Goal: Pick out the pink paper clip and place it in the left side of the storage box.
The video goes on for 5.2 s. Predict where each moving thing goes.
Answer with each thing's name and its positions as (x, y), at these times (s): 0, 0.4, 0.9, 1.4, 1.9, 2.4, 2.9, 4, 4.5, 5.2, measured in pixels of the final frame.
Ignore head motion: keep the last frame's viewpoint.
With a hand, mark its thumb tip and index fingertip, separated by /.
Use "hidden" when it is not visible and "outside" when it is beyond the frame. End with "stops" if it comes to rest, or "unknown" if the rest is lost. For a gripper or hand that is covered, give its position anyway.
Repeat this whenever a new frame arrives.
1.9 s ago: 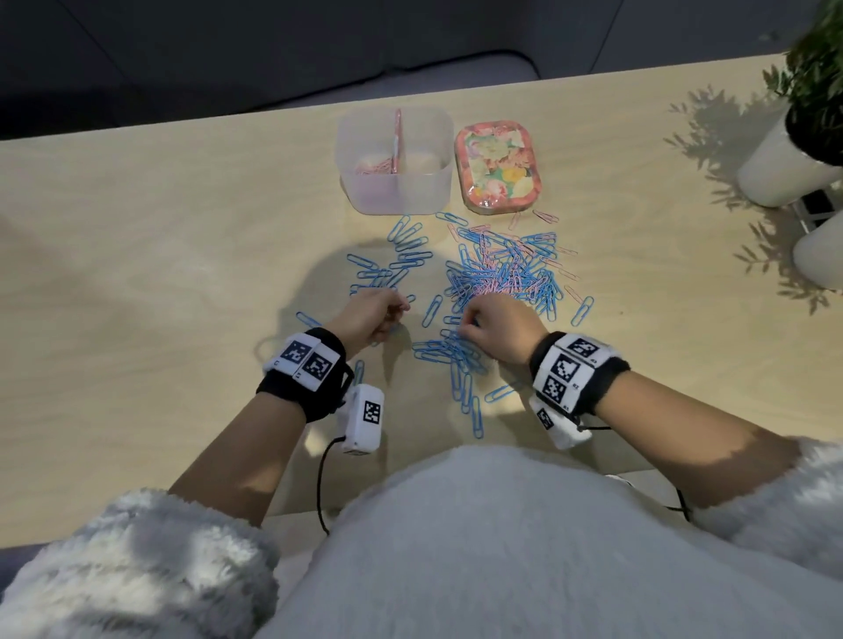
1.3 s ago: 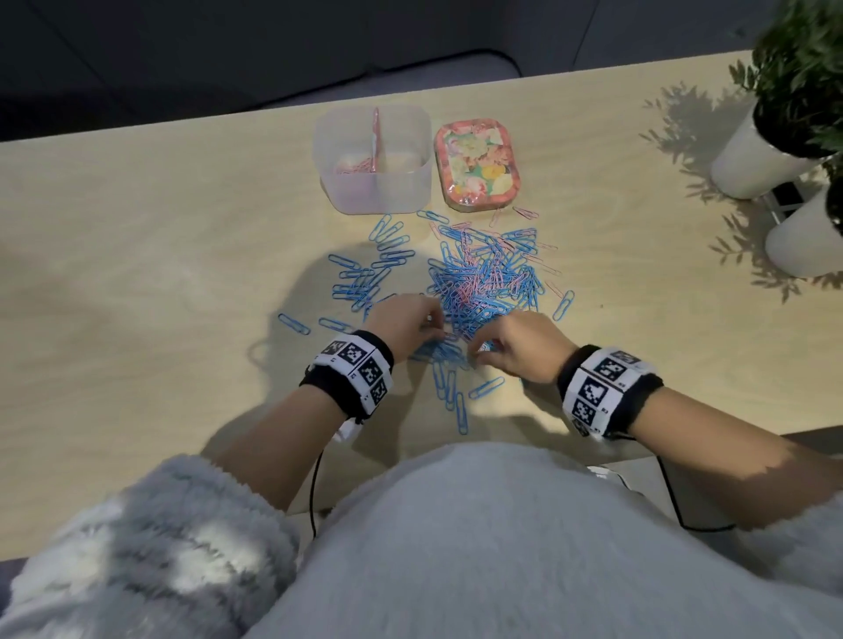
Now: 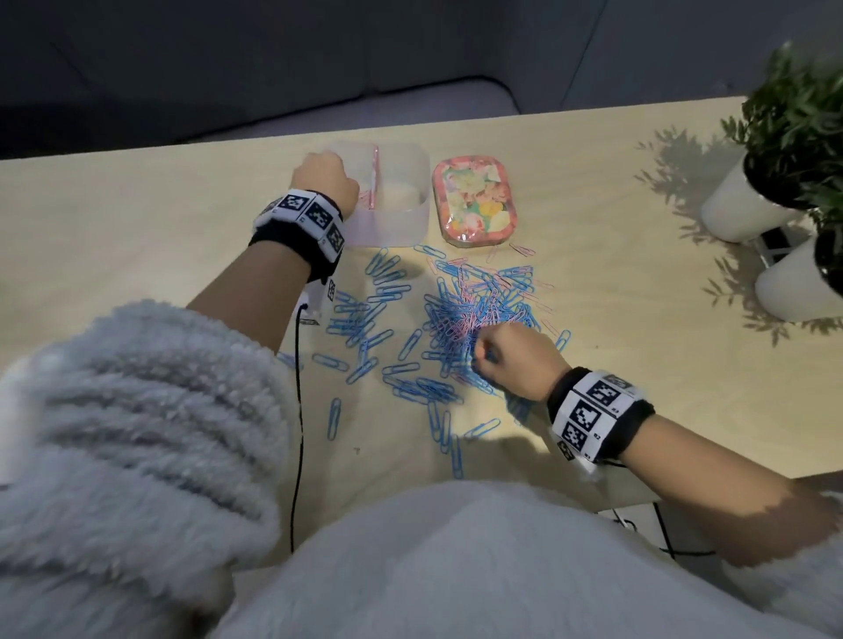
translucent divided storage box: (379, 194) (379, 194) (379, 194) (379, 194) (379, 194) (379, 194) (358, 191) (359, 205) stops
bunch of pink paper clips: hidden hidden hidden hidden (508, 378) (492, 253) (353, 195) hidden hidden hidden
left hand: (342, 183)/(333, 188) (355, 185)/(351, 190) (455, 333)/(456, 321) (451, 352)/(446, 340) (406, 312)/(409, 317) (386, 289)/(394, 302) (339, 236)/(330, 201) (433, 271)/(432, 255) (419, 272)/(418, 284) (466, 243)/(459, 257)
right hand: (480, 359)/(482, 362) (459, 375)/(465, 376) (477, 388)/(473, 384) (483, 390)/(487, 393) (494, 385)/(493, 386) (479, 247)/(481, 251) (354, 107)/(340, 149) (478, 262)/(482, 278) (469, 278)/(475, 285) (522, 264)/(515, 257)

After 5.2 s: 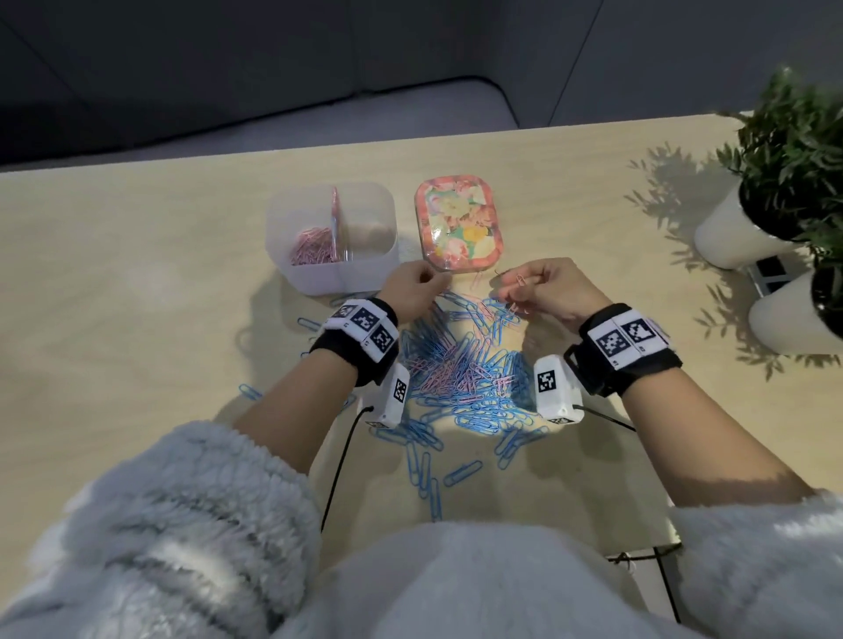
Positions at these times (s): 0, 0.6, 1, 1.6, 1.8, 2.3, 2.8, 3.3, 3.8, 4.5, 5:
bunch of pink paper clips: (516, 283) (521, 269) (509, 283) (500, 283) (497, 283) (507, 289) (561, 283) (556, 296) (558, 305) (551, 306) (439, 224)
blue paper clip: hidden hidden hidden hidden hidden (472, 301) (518, 279) (544, 278) stops
left hand: (448, 273)/(440, 288) (445, 293)/(432, 289) (430, 278)/(435, 273) (438, 292)/(429, 294) (442, 279)/(440, 284) (466, 277)/(459, 284) (463, 294)/(457, 294) (282, 213)/(283, 201) (407, 226)/(413, 226) (470, 310)/(474, 305) (436, 324)/(441, 320)
right hand: (507, 295)/(500, 288) (496, 280)/(505, 280) (507, 276)/(506, 272) (472, 285)/(478, 285) (487, 275)/(489, 279) (481, 303)/(484, 299) (529, 288)/(524, 292) (533, 300)/(529, 295) (554, 300)/(552, 300) (533, 320)/(537, 325) (423, 211)/(419, 208)

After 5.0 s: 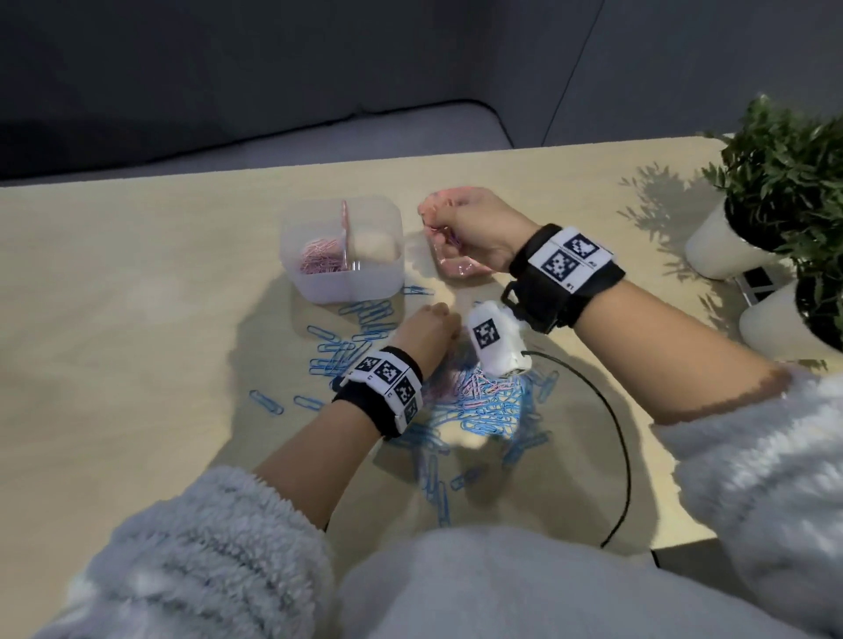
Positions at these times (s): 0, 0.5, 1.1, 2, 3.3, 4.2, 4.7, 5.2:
bunch of pink paper clips: (445, 235) (320, 254) hidden hidden hidden hidden hidden hidden
left hand: (440, 331)/(444, 327) (408, 352)/(407, 338) (422, 312)/(433, 313) (469, 315)/(467, 314) (466, 313)/(461, 307) (450, 334)/(443, 350) (457, 350)/(446, 346) (453, 339)/(449, 341)
right hand: (429, 222)/(426, 219) (347, 205)/(342, 202) (522, 347)/(527, 335) (541, 356)/(546, 362) (530, 311)/(529, 322) (499, 323)/(496, 322) (518, 341)/(522, 344) (553, 322)/(540, 317)

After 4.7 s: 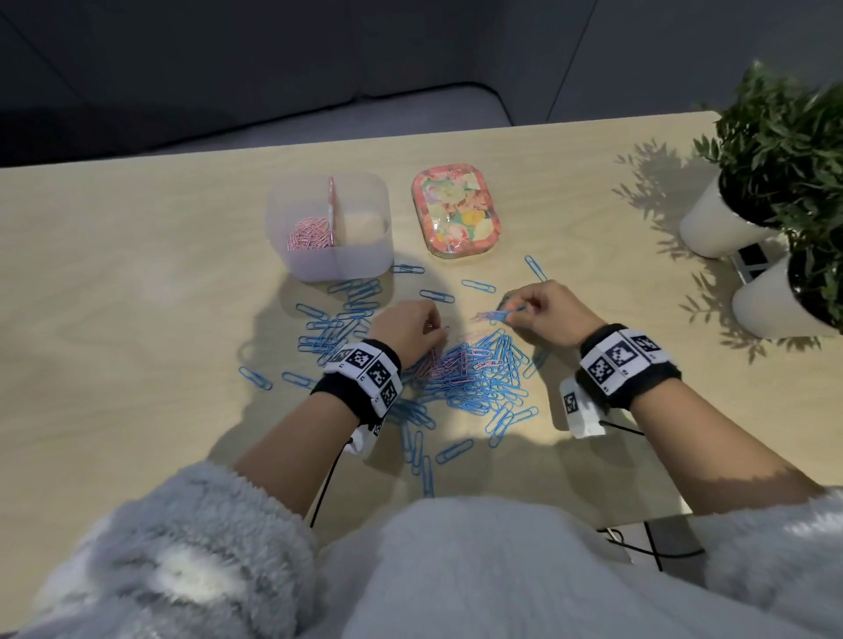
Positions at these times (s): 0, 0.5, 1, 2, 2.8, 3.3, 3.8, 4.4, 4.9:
bunch of pink paper clips: hidden hidden (502, 309) (518, 315) (321, 209) hidden hidden hidden hidden
left hand: (446, 328)/(435, 324) (442, 316)/(438, 318) (465, 330)/(458, 325) (475, 328)/(475, 326) (418, 326)/(419, 326) (415, 322)/(414, 322) (435, 330)/(418, 327) (290, 209)/(289, 218) (289, 198)/(307, 188)
right hand: (508, 320)/(511, 322) (543, 300)/(530, 296) (497, 312)/(497, 314) (507, 325)/(508, 324) (321, 198)/(310, 198) (455, 242)/(437, 245) (473, 362)/(477, 356) (501, 317)/(497, 323) (533, 326)/(525, 329)

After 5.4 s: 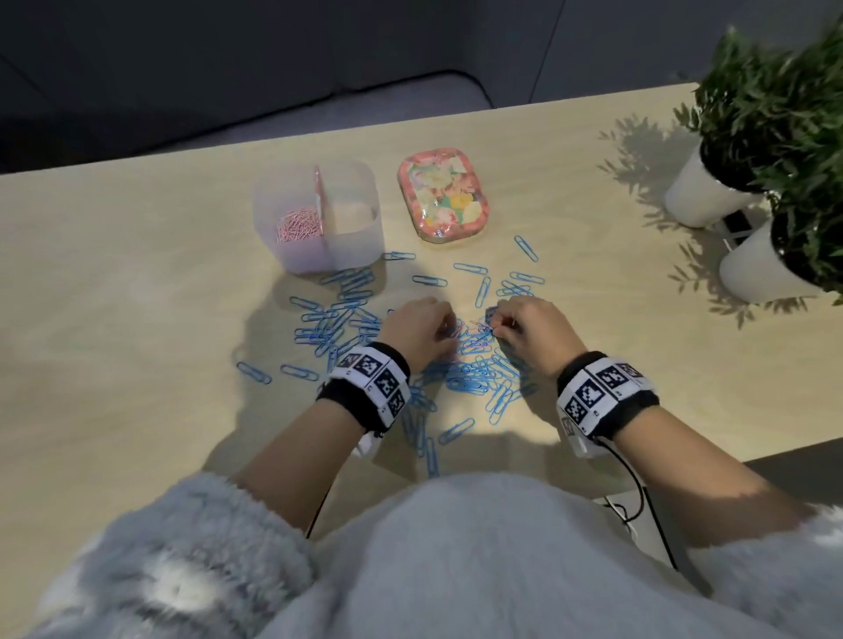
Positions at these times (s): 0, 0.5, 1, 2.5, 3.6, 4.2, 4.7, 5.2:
bunch of pink paper clips: hidden (553, 307) (514, 303) (495, 321) (505, 331) (512, 321) (509, 335) (538, 336)
left hand: (454, 341)/(449, 327) (438, 306)/(442, 300) (449, 308)/(450, 322) (451, 332)/(447, 328) (447, 332)/(437, 334) (421, 310)/(424, 323) (425, 346)/(419, 344) (407, 315)/(420, 317)
right hand: (498, 331)/(496, 331) (541, 292)/(548, 295) (500, 309)/(504, 315) (472, 331)/(485, 334) (478, 342)/(491, 348) (490, 327)/(492, 332) (490, 350)/(497, 347) (521, 342)/(520, 343)

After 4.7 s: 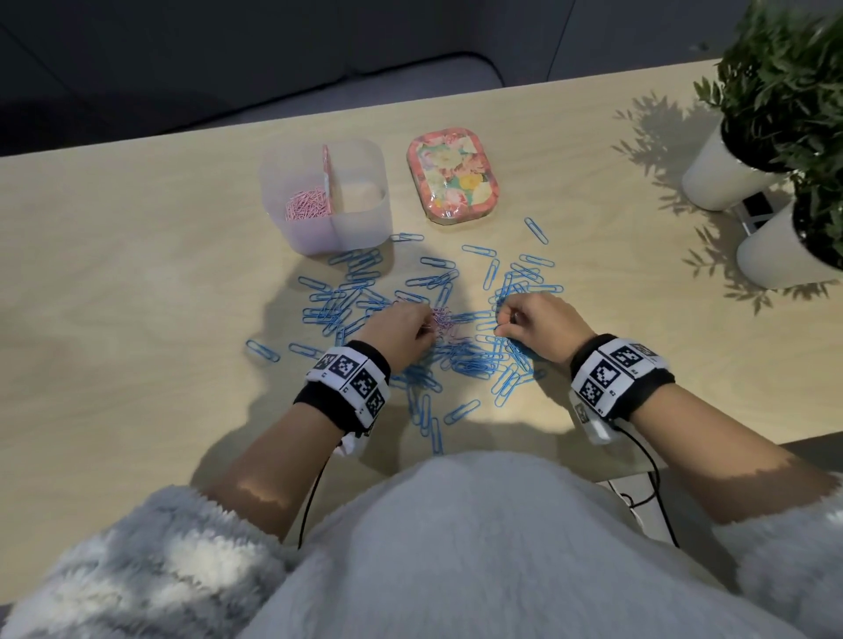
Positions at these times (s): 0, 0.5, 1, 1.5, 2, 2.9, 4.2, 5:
bunch of pink paper clips: (516, 318) (545, 319) (584, 299) (542, 312) (510, 322) (467, 333) (303, 201) hidden
left hand: (431, 327)/(425, 325) (413, 296)/(426, 297) (444, 322)/(437, 316) (436, 320)/(434, 317) (441, 325)/(437, 319) (398, 275)/(393, 284) (357, 320)/(364, 318) (382, 342)/(381, 332)
right hand: (497, 332)/(504, 329) (528, 324)/(528, 325) (556, 311)/(561, 319) (528, 325)/(535, 331) (498, 310)/(484, 301) (458, 336)/(456, 334) (321, 179)/(296, 184) (448, 311)/(443, 317)

